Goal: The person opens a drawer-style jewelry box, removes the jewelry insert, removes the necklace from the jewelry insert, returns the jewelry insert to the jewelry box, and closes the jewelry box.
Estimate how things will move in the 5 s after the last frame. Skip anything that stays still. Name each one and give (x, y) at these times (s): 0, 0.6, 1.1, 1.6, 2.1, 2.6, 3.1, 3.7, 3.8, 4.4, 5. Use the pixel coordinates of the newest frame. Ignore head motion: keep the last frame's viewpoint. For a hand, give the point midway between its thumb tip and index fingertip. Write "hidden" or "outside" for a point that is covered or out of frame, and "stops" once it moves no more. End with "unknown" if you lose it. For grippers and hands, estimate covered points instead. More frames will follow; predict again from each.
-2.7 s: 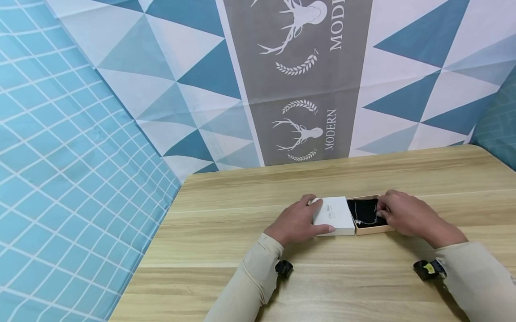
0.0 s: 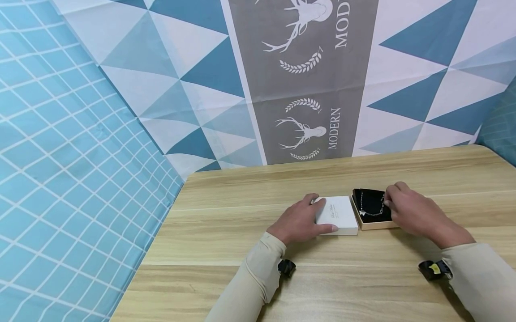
black jewelry insert: (372, 205) (372, 201) (371, 197) (371, 193) (369, 191) (367, 191) (365, 190) (363, 188) (363, 187) (363, 184) (364, 183)
silver necklace: (372, 209) (371, 206) (370, 203) (369, 199) (367, 197) (365, 197) (363, 195) (361, 194) (361, 193) stops
right hand: (385, 204) (386, 200) (385, 199) (384, 196) (384, 195) (381, 195) (380, 193) (377, 192) stops

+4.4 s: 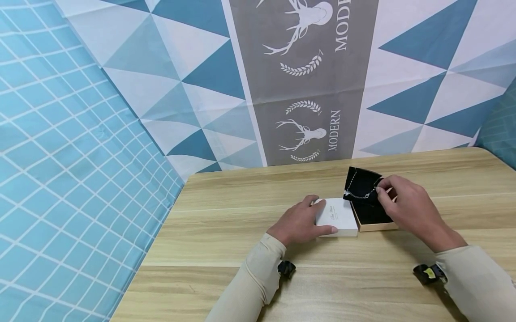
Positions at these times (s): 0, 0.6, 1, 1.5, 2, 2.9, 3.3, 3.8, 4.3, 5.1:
black jewelry insert: (363, 185) (364, 184) (362, 184) (360, 185) (357, 187) (352, 190) (352, 191) (350, 192) (348, 194) (345, 195)
silver necklace: (360, 191) (361, 191) (359, 191) (357, 192) (354, 194) (350, 197) (349, 197) (348, 199) (345, 200) (342, 201)
right hand: (376, 191) (377, 190) (376, 191) (374, 191) (371, 193) (367, 197) (366, 197) (365, 198) (362, 199) (360, 200)

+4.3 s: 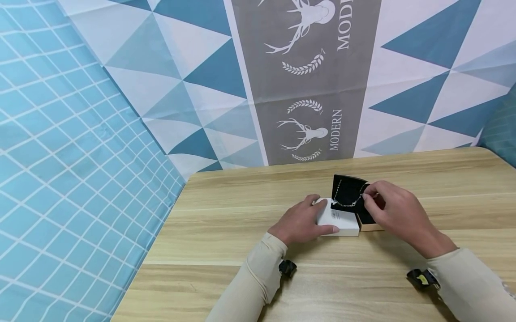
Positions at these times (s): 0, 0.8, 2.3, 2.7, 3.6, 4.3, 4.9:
left hand: (330, 215) (330, 215) (333, 198) (335, 196) (335, 210) stops

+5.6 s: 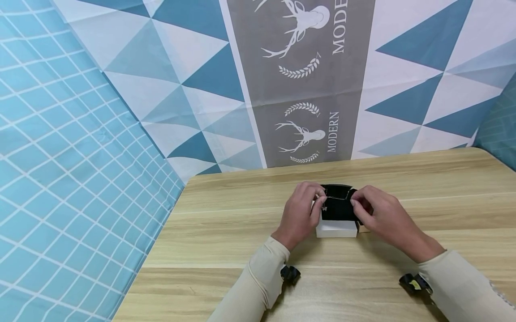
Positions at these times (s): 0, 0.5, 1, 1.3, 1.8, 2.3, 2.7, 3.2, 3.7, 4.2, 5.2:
black jewelry insert: (338, 202) (337, 206) (336, 209) (335, 209) (335, 211) (334, 213) (333, 214) (333, 216) (334, 218) (333, 219) (332, 224)
silver necklace: (335, 199) (334, 201) (333, 201) (333, 201) (332, 196) (333, 196) (331, 197) (330, 199) (329, 199) (329, 200) (325, 198)
left hand: (322, 198) (323, 198) (319, 197) (317, 197) (313, 193) (313, 192) (312, 191) (312, 192) (312, 193) (312, 192) (313, 186)
right hand: (351, 205) (350, 207) (348, 209) (347, 210) (347, 210) (346, 211) (347, 211) (348, 213) (347, 214) (347, 215) (344, 218)

